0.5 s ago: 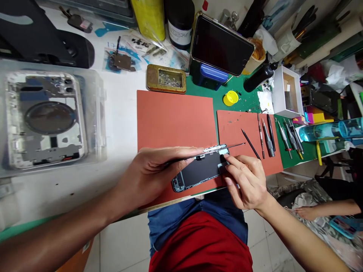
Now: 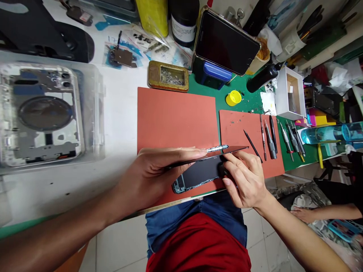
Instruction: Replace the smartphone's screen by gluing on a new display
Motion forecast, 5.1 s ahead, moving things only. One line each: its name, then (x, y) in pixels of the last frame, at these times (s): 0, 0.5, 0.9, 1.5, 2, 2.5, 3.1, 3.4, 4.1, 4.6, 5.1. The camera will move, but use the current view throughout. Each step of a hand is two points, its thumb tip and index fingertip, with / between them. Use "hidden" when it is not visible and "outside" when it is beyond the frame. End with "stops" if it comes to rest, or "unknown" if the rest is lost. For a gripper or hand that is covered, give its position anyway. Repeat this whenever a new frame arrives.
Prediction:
right hand: (226, 179)/(222, 165) (225, 178)/(221, 164) (224, 178)/(221, 163) (228, 176)/(222, 164) (228, 175)/(222, 164) (226, 175)/(222, 164) (226, 175)/(223, 163) (226, 176)/(222, 164) (224, 177)/(222, 164) (230, 173)/(223, 164) (230, 173)/(222, 164)

